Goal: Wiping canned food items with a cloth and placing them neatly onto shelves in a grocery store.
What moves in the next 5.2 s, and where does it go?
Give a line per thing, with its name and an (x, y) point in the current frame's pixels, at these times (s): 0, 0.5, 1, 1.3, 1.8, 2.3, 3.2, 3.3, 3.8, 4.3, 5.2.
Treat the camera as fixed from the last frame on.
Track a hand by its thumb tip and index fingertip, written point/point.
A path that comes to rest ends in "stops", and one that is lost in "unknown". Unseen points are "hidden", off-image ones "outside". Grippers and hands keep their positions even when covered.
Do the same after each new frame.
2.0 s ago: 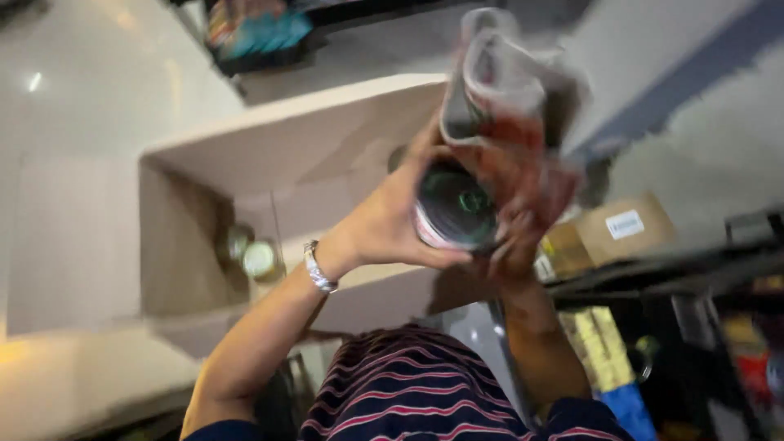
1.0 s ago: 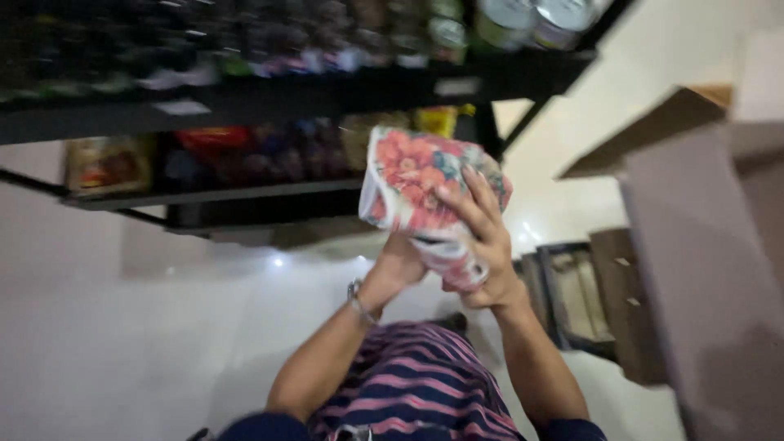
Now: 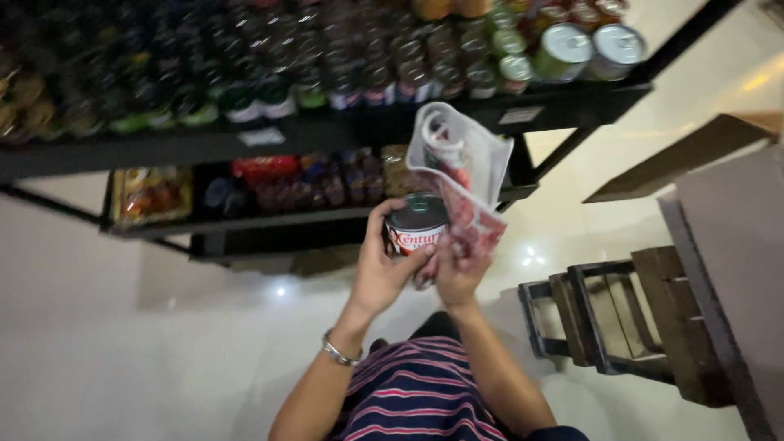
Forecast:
red floral cloth: (463, 184) (631, 142) (599, 139) (588, 104) (577, 104) (587, 116) outside outside outside outside outside
Century tuna can with green pull tab: (416, 225) (598, 136) (606, 28) (590, 20) (580, 25) (595, 20) stops
left hand: (431, 250)/(403, 204) (597, 176)/(586, 139) (605, 64)/(593, 30) (596, 46)/(577, 18) (579, 59)/(559, 6) (583, 61)/(560, 17) outside outside outside outside outside
right hand: (442, 239)/(453, 226) (626, 158)/(603, 146) (616, 158)/(613, 133) (601, 111)/(595, 84) (587, 109)/(582, 81) (602, 120)/(593, 87) outside outside outside outside outside

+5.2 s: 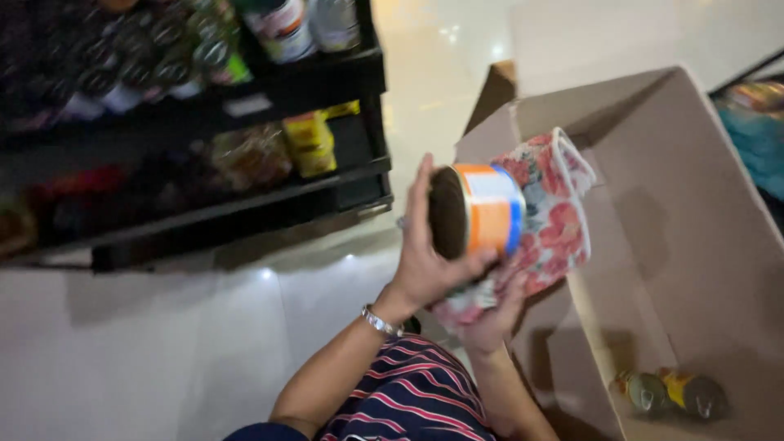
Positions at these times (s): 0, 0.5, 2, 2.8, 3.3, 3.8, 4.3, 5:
red floral cloth: (539, 220) (384, 226) (335, 147) (316, 119) outside outside outside (344, 111)
large orange and blue can: (475, 212) (347, 326) (233, 185) (216, 138) (180, 43) outside outside outside
left hand: (497, 266)/(430, 165) (380, 364)/(317, 242) (255, 206)/(217, 158) (262, 177)/(184, 109) (219, 87)/outside outside outside (346, 162)/(345, 122)
right hand: (522, 278)/(488, 240) (431, 256)/(398, 207) (334, 214)/(313, 198) (296, 175)/(305, 135) (272, 56)/(280, 18) outside outside (351, 182)/(362, 148)

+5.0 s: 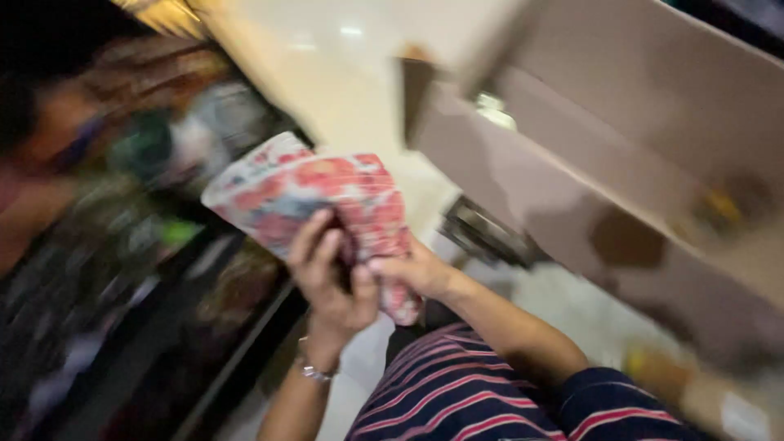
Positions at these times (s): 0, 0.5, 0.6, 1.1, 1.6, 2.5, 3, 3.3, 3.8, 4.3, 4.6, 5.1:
red floral cloth: (325, 208) outside outside outside outside (639, 174) (431, 270) (329, 319) (268, 359) (266, 276) (252, 229) (232, 273)
small yellow pull-tab can: hidden hidden hidden hidden outside (616, 277) (396, 384) outside outside (188, 440) (168, 364) (81, 274)
left hand: (370, 259)/(344, 224) (775, 187)/outside outside (715, 249)/(738, 221) outside (631, 241)/(585, 165) (434, 335)/(345, 325) outside outside (276, 391)/(205, 352) (253, 336)/(188, 307) (153, 251)/(52, 263)
right hand: (376, 263)/(358, 224) outside/(756, 243) outside outside outside (593, 222)/(569, 151) (462, 272)/(430, 272) (364, 374)/(348, 346) (283, 402)/(278, 371) (315, 325)/(306, 301) (298, 283)/(280, 256) (249, 284)/(232, 258)

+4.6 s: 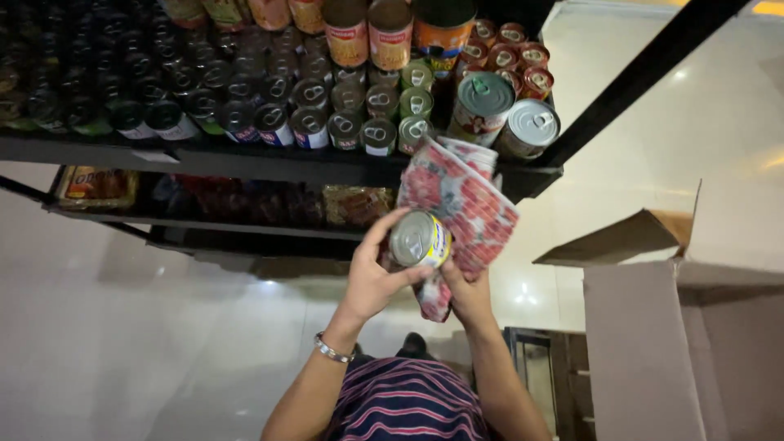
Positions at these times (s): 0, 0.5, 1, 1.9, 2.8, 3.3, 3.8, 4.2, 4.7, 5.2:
red floral cloth: (463, 208) (430, 218) (413, 201) (407, 225) (449, 165) (590, 336) outside outside (720, 429) (762, 398)
small yellow pull-tab can: (419, 240) (403, 136) (411, 121) (407, 109) (402, 113) (400, 123) stops
small yellow pull-tab can: (663, 345) (663, 345) (663, 345) (663, 345) (663, 345) (663, 345) (663, 345) (647, 330) (630, 314) (728, 369)
left hand: (431, 272)/(410, 211) (416, 157)/(376, 106) (417, 146)/(383, 86) (407, 136)/(388, 98) (377, 137)/(366, 103) (559, 389)/(601, 351) outside (726, 430)/(719, 407) (615, 337)/(619, 321) (693, 377)/(714, 372)
right hand: (449, 267)/(451, 239) (431, 235)/(440, 210) (412, 215)/(418, 191) (408, 231)/(414, 216) (427, 173)/(452, 158) (562, 389)/(578, 354) outside outside (743, 428)/(728, 412) outside/(768, 387)

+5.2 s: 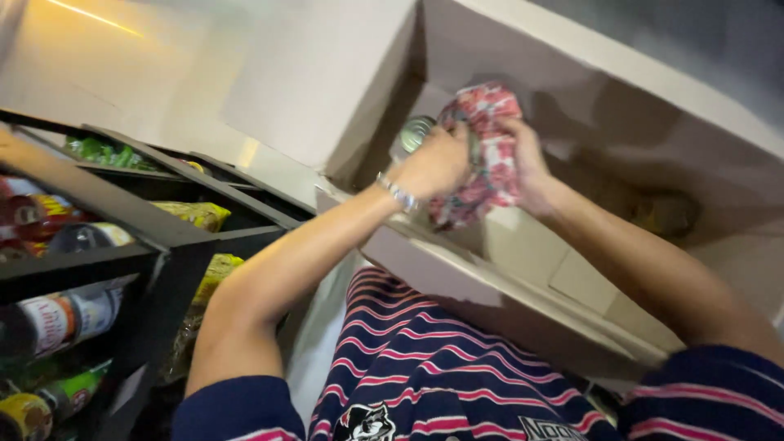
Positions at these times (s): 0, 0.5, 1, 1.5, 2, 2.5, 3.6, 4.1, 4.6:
red floral cloth: (484, 147) (378, 178) outside outside outside outside outside (595, 324) (514, 157)
small yellow pull-tab can: (456, 145) (363, 245) (262, 411) outside outside outside outside stops
left hand: (454, 171)/(461, 143) (417, 276)/(312, 233) outside outside outside outside outside (452, 350)/(458, 332) (442, 135)/(434, 118)
right hand: (500, 120)/(480, 130) (394, 165)/(378, 139) outside outside outside outside outside/(293, 432) (571, 434)/(637, 369) (520, 149)/(508, 136)

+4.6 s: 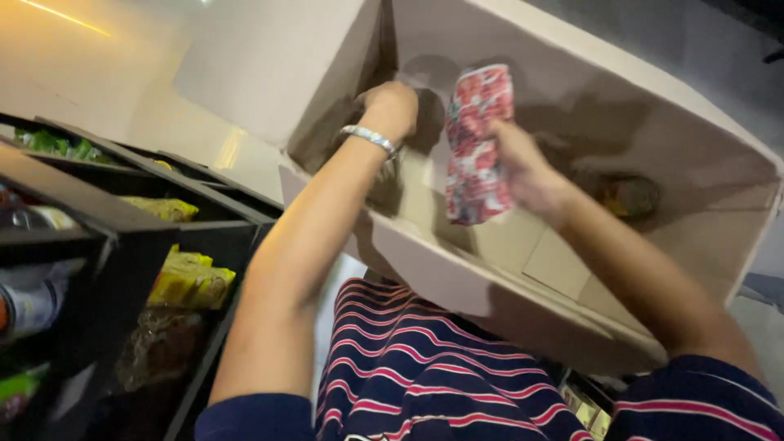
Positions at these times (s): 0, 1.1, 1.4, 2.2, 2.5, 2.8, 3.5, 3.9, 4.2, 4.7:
red floral cloth: (478, 145) (315, 98) outside (169, 440) outside outside outside (155, 429) (434, 358) (646, 287)
small yellow pull-tab can: hidden (158, 177) (141, 352) outside outside outside outside outside hidden hidden
left hand: (409, 126)/(401, 110) (253, 181)/(148, 112) (277, 344)/(207, 326) outside outside outside outside outside outside (617, 239)/(647, 199)
right hand: (483, 136)/(472, 125) (325, 174)/(317, 107) outside/(146, 426) outside outside/(161, 433) outside outside/(101, 435) (235, 406)/(228, 371) (477, 407)/(457, 356) (698, 293)/(690, 293)

